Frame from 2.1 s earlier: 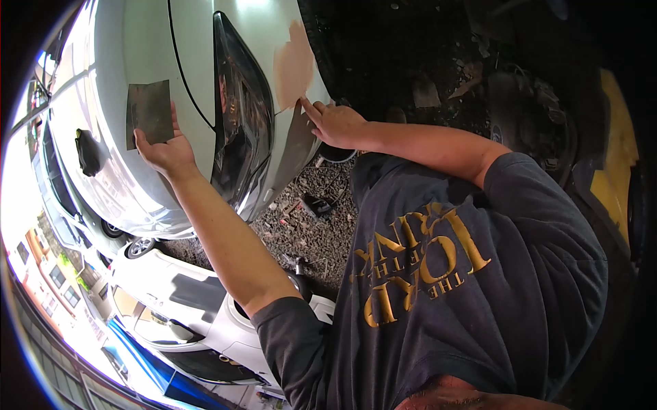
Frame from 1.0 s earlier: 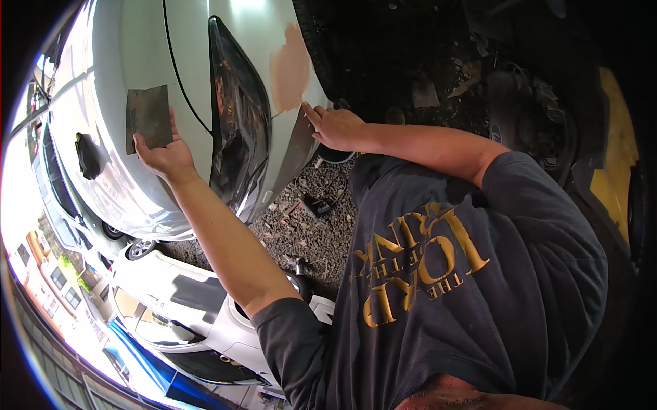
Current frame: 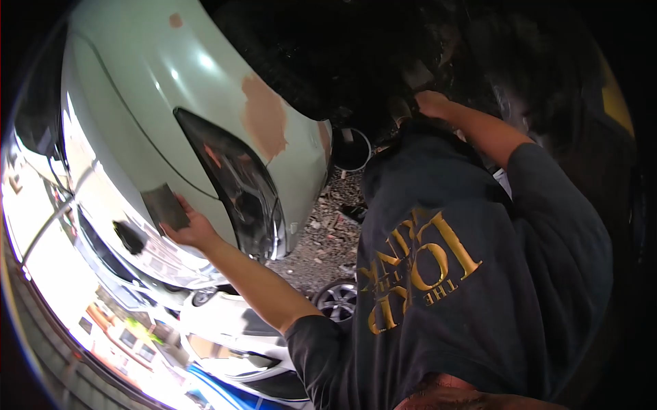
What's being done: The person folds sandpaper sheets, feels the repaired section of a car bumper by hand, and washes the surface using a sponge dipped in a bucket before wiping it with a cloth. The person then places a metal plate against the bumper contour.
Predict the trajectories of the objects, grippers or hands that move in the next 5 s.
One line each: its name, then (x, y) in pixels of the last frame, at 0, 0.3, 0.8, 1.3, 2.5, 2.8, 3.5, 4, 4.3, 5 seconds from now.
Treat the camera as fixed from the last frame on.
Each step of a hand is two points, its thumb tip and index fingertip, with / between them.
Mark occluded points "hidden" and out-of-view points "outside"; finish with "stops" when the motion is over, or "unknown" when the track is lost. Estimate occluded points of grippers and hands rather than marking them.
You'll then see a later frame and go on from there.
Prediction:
larger gray metal plate: (164, 207) (160, 216) (169, 228) (171, 227) (225, 159) (239, 106) (164, 51) (162, 50) (163, 54) (200, 53)
smaller gray metal plate: hidden hidden hidden hidden (246, 164) (286, 93) (285, 79) (272, 76) (267, 56) (468, 114)
left hand: (161, 223)/(158, 204) (160, 228)/(158, 207) (158, 225)/(151, 214) (159, 220)/(157, 208) (235, 161)/(215, 161) (238, 106)/(230, 111) (164, 51)/(163, 54) (162, 52)/(163, 55) (164, 55)/(163, 60) (213, 56)/(213, 56)
right hand: (419, 105)/(421, 104) (419, 133)/(423, 133) (406, 153)/(419, 144) (403, 145)/(410, 140) (294, 106)/(281, 106) (301, 89)/(297, 92) (299, 87)/(288, 78) (283, 85)/(276, 75) (279, 65)/(277, 61) (477, 121)/(474, 115)

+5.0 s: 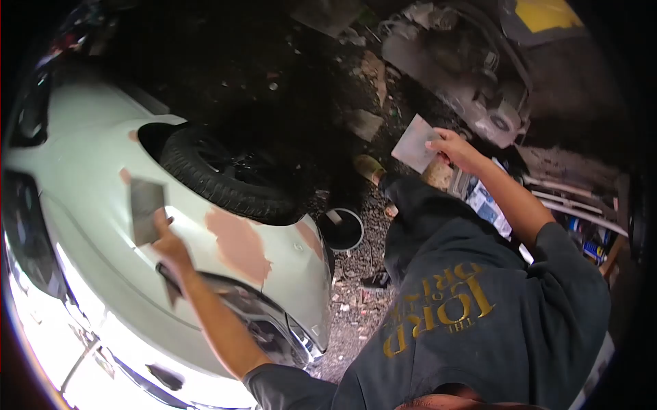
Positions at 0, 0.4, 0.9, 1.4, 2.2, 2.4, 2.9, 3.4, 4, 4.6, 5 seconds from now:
larger gray metal plate: (148, 211) (369, 287) (377, 341) (417, 296) (415, 100) (384, 120) (417, 126) (519, 105) (508, 182) (537, 183) (521, 155)
smaller gray metal plate: (417, 143) (410, 257) (431, 347) (466, 285) (452, 146) (416, 175) (488, 150) (568, 124) (567, 225) (618, 190) (592, 149)
left hand: (158, 212)/(161, 209) (378, 288)/(327, 299) (379, 357)/(381, 340) (432, 297)/(437, 288) (481, 141)/(439, 124) (441, 183)/(424, 164) (461, 123)/(400, 98) (549, 122)/(497, 101) (539, 170)/(499, 177) (566, 177)/(488, 198) (549, 136)/(485, 129)
right hand: (428, 146)/(424, 141) (415, 238)/(397, 239) (418, 352)/(405, 350) (461, 282)/(447, 283) (473, 103)/(449, 117) (462, 110)/(450, 141) (544, 137)/(580, 148) (550, 134)/(585, 122) (559, 206)/(580, 222) (623, 174)/(624, 185) (577, 146)/(608, 145)

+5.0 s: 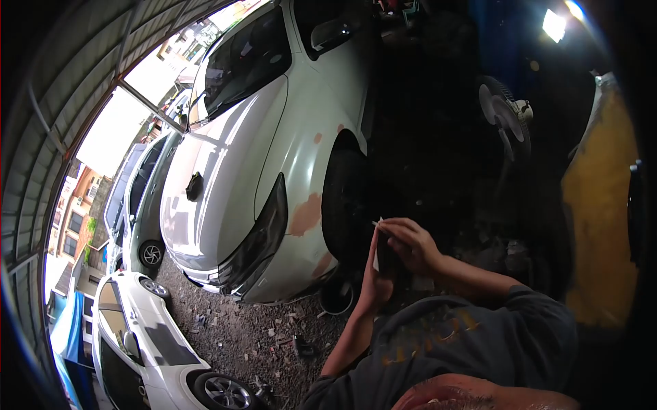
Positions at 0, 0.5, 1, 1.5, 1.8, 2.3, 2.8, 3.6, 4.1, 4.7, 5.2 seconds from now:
larger gray metal plate: (380, 248) (376, 243) (356, 231) (347, 281) (348, 275) (356, 240) (382, 270) (374, 229) (322, 272) (291, 300) (285, 299)
smaller gray metal plate: (389, 250) (384, 244) (377, 233) (370, 222) (366, 217) (376, 260) (389, 274) (383, 234) (329, 280) (295, 307) (289, 305)
left hand: (401, 264)/(377, 231) (394, 254)/(369, 220) (376, 258)/(353, 229) (326, 278)/(335, 273) (346, 276)/(344, 265) (347, 274)/(346, 263) (357, 276)/(359, 276) (377, 339)/(381, 336) (333, 290)/(336, 279) (282, 308)/(299, 300) (277, 307)/(298, 303)
right hand: (389, 250)/(381, 234) (382, 232)/(377, 215) (360, 255)/(352, 243) (367, 257)/(355, 243) (366, 196)/(371, 180) (378, 238)/(366, 242) (388, 258)/(391, 249) (383, 221)/(380, 223) (330, 269)/(326, 269) (391, 309)/(397, 306) (380, 305)/(388, 304)

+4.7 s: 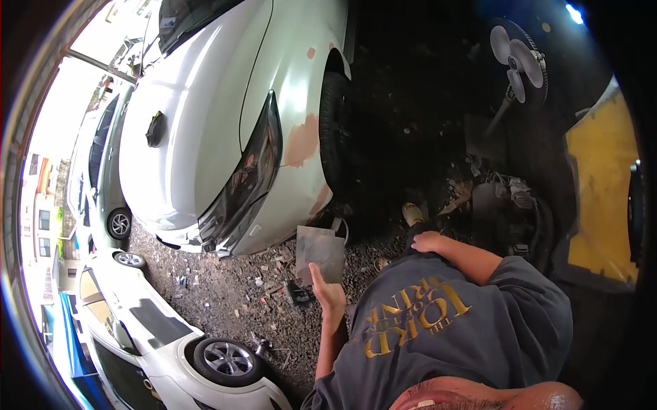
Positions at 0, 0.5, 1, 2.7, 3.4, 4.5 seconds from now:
larger gray metal plate: (316, 251) (307, 251) (301, 244) hidden (317, 271) (352, 271)
smaller gray metal plate: (323, 259) (314, 258) (308, 246) hidden (321, 269) (354, 269)
left hand: (308, 264)/(326, 250) (300, 265)/(324, 253) (291, 253)/(314, 241) unknown

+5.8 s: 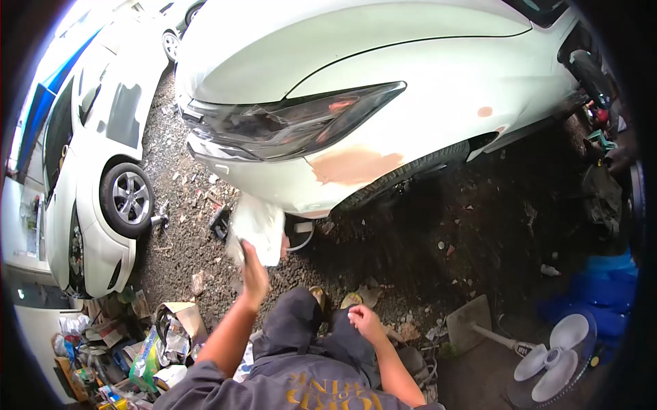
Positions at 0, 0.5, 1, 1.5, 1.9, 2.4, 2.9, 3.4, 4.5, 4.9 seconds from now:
larger gray metal plate: (256, 231) (274, 108) (272, 108) (284, 95) (286, 95) (285, 95) (284, 93) (286, 90) (293, 95) (292, 97)
smaller gray metal plate: (261, 233) (280, 107) (280, 108) (290, 95) (292, 95) (292, 95) (291, 94) (293, 90) (300, 95) (298, 97)
left hand: (240, 244)/(266, 234) (260, 115)/(289, 101) (263, 104)/(279, 91) (270, 97)/(295, 96) (274, 96)/(297, 97) (274, 98)/(296, 93) (272, 97)/(296, 93) (276, 95)/(297, 93) (284, 99)/(302, 96) (282, 99)/(302, 98)
right hand: (350, 316)/(351, 315) (359, 257)/(358, 256) (357, 224)/(372, 214) (349, 193)/(362, 185) (345, 193)/(359, 185) (348, 192)/(361, 185) (351, 192)/(362, 185) (376, 186)/(389, 178) (366, 166)/(401, 157) (339, 179)/(375, 168)

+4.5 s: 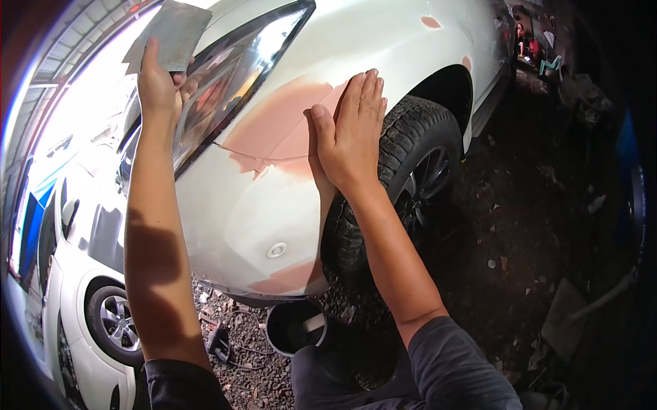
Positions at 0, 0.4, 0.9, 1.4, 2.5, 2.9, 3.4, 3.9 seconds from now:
larger gray metal plate: (168, 37) (167, 40) (165, 47) hidden (168, 45) (163, 34) (156, 30) (153, 59)
left hand: (155, 39)/(184, 44) (153, 41)/(185, 46) (152, 41)/(185, 43) (149, 41)/(167, 23) (157, 49)/(164, 43) (145, 47)/(169, 43) (130, 47)/(162, 41) (148, 49)/(169, 48)
right hand: (315, 111)/(361, 78) (282, 156)/(332, 108) (261, 210)/(300, 156) (273, 277)/(293, 233) (287, 268)/(306, 226) (297, 279)/(308, 240) (288, 301)/(294, 278) (288, 316)/(287, 262)

